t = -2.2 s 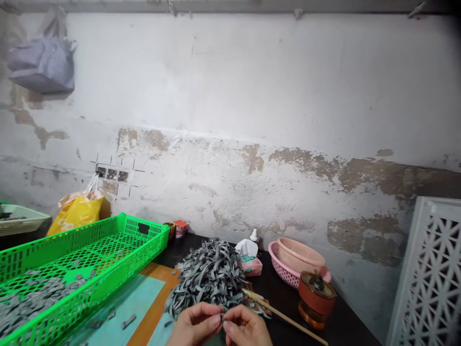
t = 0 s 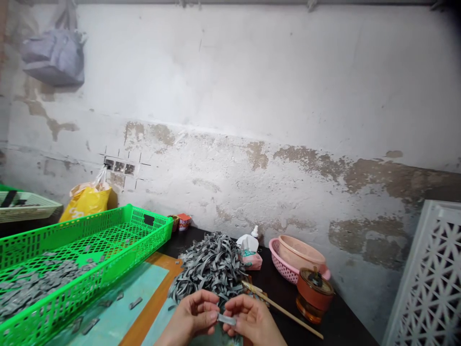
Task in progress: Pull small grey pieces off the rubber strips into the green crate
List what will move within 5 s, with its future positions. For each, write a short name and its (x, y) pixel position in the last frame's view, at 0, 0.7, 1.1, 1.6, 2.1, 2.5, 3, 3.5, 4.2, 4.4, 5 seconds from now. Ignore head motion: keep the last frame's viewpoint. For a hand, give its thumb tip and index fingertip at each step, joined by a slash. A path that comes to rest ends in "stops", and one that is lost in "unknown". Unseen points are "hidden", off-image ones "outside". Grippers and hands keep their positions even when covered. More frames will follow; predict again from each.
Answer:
small grey rubber piece: (227, 320) (220, 324) (221, 325) (222, 328) (220, 330) (220, 315) (222, 312) (224, 318) stops
left hand: (219, 314)/(217, 303) (222, 319)/(218, 313) (222, 322)/(219, 314) (224, 325)/(221, 319) (224, 323)/(219, 316) (217, 306)/(212, 301) (222, 314)/(225, 313) (223, 317)/(225, 321) (227, 323)/(227, 316) (231, 321)/(229, 320) (230, 321)/(226, 322)
right hand: (231, 323)/(227, 312) (226, 325)/(221, 328) (223, 328)/(225, 326) (221, 335)/(227, 331) (221, 334)/(219, 328) (224, 320)/(226, 324) (221, 319)/(224, 320) (226, 314)/(224, 308) (224, 320)/(229, 318) (221, 323)/(229, 316) (224, 324)/(228, 312)

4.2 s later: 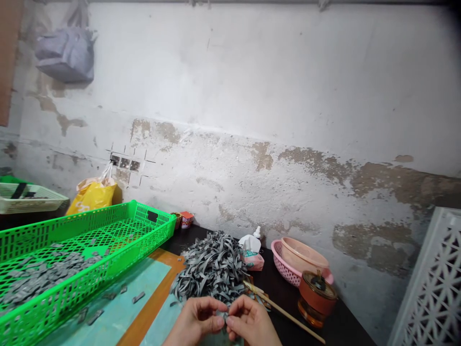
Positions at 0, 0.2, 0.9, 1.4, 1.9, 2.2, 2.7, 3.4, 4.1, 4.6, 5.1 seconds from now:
right hand: (226, 319)/(230, 316) (223, 321)/(230, 315) (225, 323)/(229, 311) (230, 320)/(233, 306) (232, 318)/(234, 305) (230, 313)/(234, 310) unknown

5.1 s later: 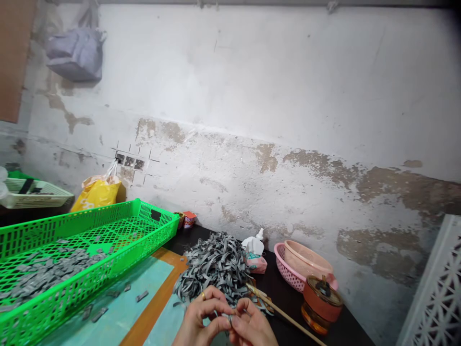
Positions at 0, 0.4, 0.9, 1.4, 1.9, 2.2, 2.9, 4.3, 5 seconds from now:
small grey rubber piece: (230, 318) (229, 320) (231, 321) (228, 326) (225, 310) (226, 309) (226, 305) hidden hidden
left hand: (235, 319)/(235, 321) (237, 322)/(236, 324) (236, 321)/(228, 324) (234, 324)/(227, 328) (228, 308)/(224, 313) (229, 307)/(225, 314) (228, 304)/(221, 310) unknown
right hand: (234, 317)/(239, 313) (234, 318)/(238, 315) (234, 318)/(242, 311) (231, 322)/(230, 323) (230, 317)/(221, 311) (231, 309)/(224, 313) (228, 305)/(226, 315) (237, 306)/(233, 307) (234, 307)/(232, 306)

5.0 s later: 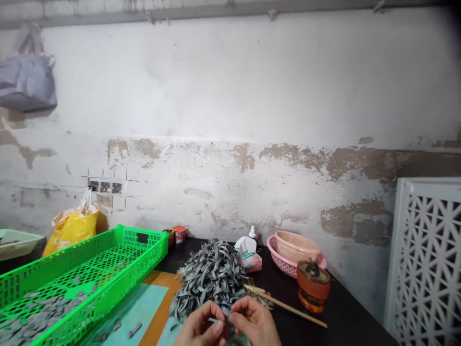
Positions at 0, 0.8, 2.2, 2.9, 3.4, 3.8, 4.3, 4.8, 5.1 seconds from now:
small grey rubber piece: (228, 319) (228, 319) (227, 330) (228, 336) (229, 337) (231, 326) (228, 332) (226, 337) (230, 341)
left hand: (227, 322)/(224, 327) (226, 317)/(223, 319) (228, 329)/(224, 324) (230, 335)/(226, 330) (233, 335)/(228, 334) (232, 327)/(228, 327) (231, 333)/(225, 325) (230, 333)/(224, 328) (234, 340)/(226, 337)
right hand: (230, 315)/(231, 314) (236, 317)/(236, 314) (229, 335)/(232, 333) (231, 338)/(233, 338) (229, 340)/(232, 329) (227, 328)/(231, 320) (226, 338)/(228, 327) (233, 339)/(225, 336) outside/(230, 340)

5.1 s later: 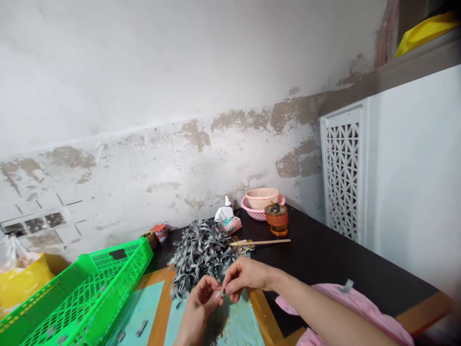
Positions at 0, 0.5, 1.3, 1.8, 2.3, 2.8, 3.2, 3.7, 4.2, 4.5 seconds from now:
small grey rubber piece: (223, 292) (222, 293) (220, 291) (220, 289) (219, 292) (210, 279) (210, 277) (222, 289) (224, 294) (223, 295)
left hand: (224, 290)/(219, 292) (224, 290)/(216, 293) (224, 290)/(216, 293) (222, 289)/(215, 291) (223, 292)/(216, 293) (205, 281)/(208, 269) (212, 285)/(213, 280) (221, 290)/(223, 287) (224, 295)/(226, 294) (226, 298)/(226, 295)
right hand: (226, 294)/(223, 292) (226, 294)/(224, 291) (223, 290)/(223, 288) (222, 291)/(223, 290) (219, 299)/(215, 289) (216, 288)/(218, 283) (217, 287)/(213, 275) (219, 289)/(222, 283) (225, 295)/(224, 291) (224, 298)/(225, 290)

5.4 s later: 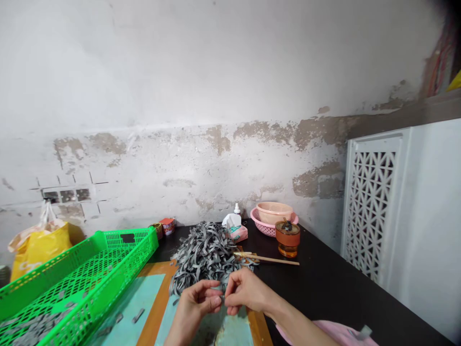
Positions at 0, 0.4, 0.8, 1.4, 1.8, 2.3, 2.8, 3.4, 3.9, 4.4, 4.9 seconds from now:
left hand: (224, 297)/(220, 286) (225, 294)/(220, 292) (224, 293)/(220, 294) (221, 292)/(222, 292) (217, 296)/(220, 290) (219, 297)/(221, 292) (220, 299)/(222, 294) (220, 292)/(220, 293) (221, 294)/(220, 291) (222, 291)/(217, 295) (219, 303)/(218, 300)
right hand: (221, 306)/(227, 299) (222, 302)/(223, 293) (222, 299)/(223, 288) (222, 294)/(225, 279) (220, 293)/(224, 281) (219, 292)/(225, 284) (220, 295)/(225, 287) (221, 292)/(223, 280) (219, 292)/(225, 283) (219, 292)/(224, 283) (218, 295)/(221, 297)

